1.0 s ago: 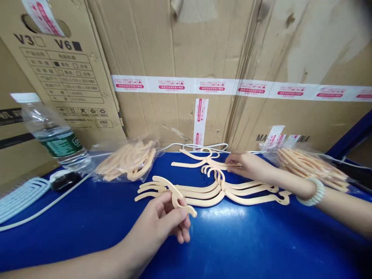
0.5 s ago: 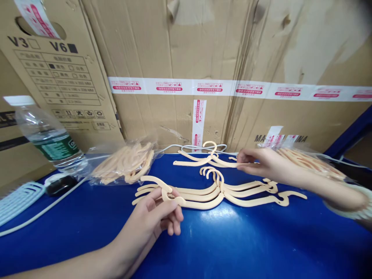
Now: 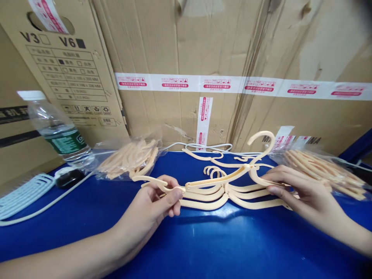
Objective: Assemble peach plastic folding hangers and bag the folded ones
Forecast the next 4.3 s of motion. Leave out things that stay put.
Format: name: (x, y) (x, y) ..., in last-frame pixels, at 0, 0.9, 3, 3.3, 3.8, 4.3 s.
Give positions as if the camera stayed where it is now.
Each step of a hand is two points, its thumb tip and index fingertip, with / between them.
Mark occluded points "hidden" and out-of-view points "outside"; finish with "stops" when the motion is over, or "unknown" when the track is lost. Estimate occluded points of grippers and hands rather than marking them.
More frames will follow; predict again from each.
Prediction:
peach plastic folding hanger: (244, 168) (256, 186) (233, 196) (230, 202) (228, 196) (228, 197)
small peach hanger end piece: (162, 184) (168, 195) (152, 216) (157, 205) (163, 195) (153, 197)
left hand: (187, 187)/(179, 192) (187, 197)/(184, 203) (200, 259)/(214, 252) (198, 254)/(211, 248) (192, 249)/(206, 234) (193, 237)/(208, 235)
right hand: (268, 188)/(261, 184) (276, 197)/(268, 193) (270, 216)/(265, 212) (268, 215)/(268, 220) (264, 203)/(265, 208) (270, 184)/(268, 187)

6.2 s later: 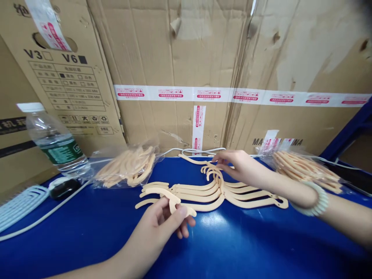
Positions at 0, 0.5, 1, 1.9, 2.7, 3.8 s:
peach plastic folding hanger: (210, 163) (220, 162) (234, 168) (251, 185) (242, 199) (225, 204)
small peach hanger end piece: (173, 201) (174, 198) (172, 198) (168, 195) (161, 195) (155, 211)
left hand: (193, 204)/(186, 215) (193, 207)/(183, 212) (192, 205)/(186, 208) (185, 200)/(182, 205) (184, 198)/(173, 204) (192, 265)/(218, 234)
right hand: (216, 166)/(213, 168) (237, 168)/(241, 171) (263, 183)/(269, 186) (266, 189)/(261, 187) (263, 207)/(254, 200) unknown

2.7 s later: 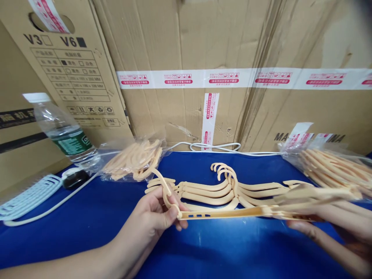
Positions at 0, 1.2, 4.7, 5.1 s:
peach plastic folding hanger: (266, 211) (240, 212) (231, 181) (231, 181)
small peach hanger end piece: (167, 192) (160, 209) (170, 185) (170, 185)
left hand: (191, 205)/(178, 208) outside/(232, 251) unknown

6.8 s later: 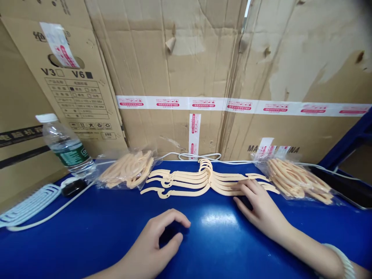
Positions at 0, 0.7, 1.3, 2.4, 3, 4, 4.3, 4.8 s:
peach plastic folding hanger: (209, 187) (209, 187) (210, 180) (198, 191) (200, 200) (195, 233) (199, 224) (195, 226)
small peach hanger end piece: (159, 191) (159, 191) (160, 194) (162, 199) (164, 199) hidden hidden hidden
left hand: (180, 235)/(189, 231) (175, 232)/(182, 237) (171, 231)/(177, 215) (169, 199)/(169, 198) (170, 198)/(166, 192) (182, 235)/(194, 222) (181, 235)/(193, 216) (181, 232)/(191, 206)
right hand: (237, 197)/(232, 192) (236, 194)/(231, 192) (234, 194)/(236, 198) (254, 201)/(239, 195) (237, 194)/(233, 188) (216, 255)/(201, 225) (220, 247)/(206, 219) (217, 251)/(197, 215)

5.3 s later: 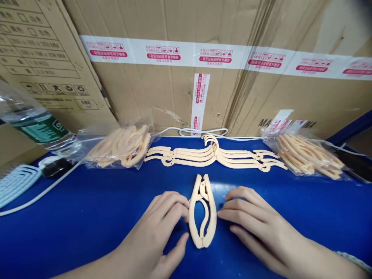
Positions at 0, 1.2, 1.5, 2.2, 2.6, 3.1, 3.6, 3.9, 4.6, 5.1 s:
peach plastic folding hanger: (216, 160) (216, 160) (216, 160) (216, 160) (218, 160) (238, 139) (208, 172) (207, 172) (209, 179) (207, 216)
left hand: (179, 230)/(191, 226) (177, 220)/(188, 218) (178, 221)/(191, 222) (180, 218)/(191, 206) (196, 248)/(210, 214) (160, 180)/(158, 161) (176, 190)/(179, 178) (174, 186)/(174, 180) (176, 183)/(169, 174) (186, 197)/(186, 193)
right hand: (235, 227)/(212, 212) (225, 234)/(206, 201) (232, 231)/(212, 205) (249, 170)/(244, 168) (249, 170)/(246, 170) (261, 166)/(259, 163) (254, 186)/(239, 179) (268, 181)/(250, 172) (251, 180)/(245, 173) (236, 203)/(238, 203)

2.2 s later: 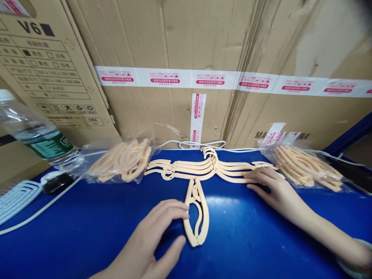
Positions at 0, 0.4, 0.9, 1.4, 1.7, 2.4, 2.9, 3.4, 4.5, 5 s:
peach plastic folding hanger: (215, 173) (216, 174) (233, 154) (206, 187) (205, 187) (207, 194) (207, 234) (207, 238) (213, 226) (227, 209)
left hand: (179, 236)/(191, 222) (196, 272)/(211, 232) (160, 195)/(158, 175) (176, 205)/(178, 192) (174, 201)/(173, 195) (175, 198)/(169, 188) (186, 213)/(185, 208) (189, 232)/(190, 224) (186, 273)/(198, 225) (185, 261)/(203, 238)
right hand: (248, 183)/(244, 181) (248, 183)/(246, 183) (259, 179)/(257, 176) (253, 200)/(238, 193) (266, 195)/(248, 186) (250, 194)/(244, 187) (235, 219)/(238, 219) (241, 259)/(222, 226) (249, 276)/(225, 236) (238, 227)/(226, 200)

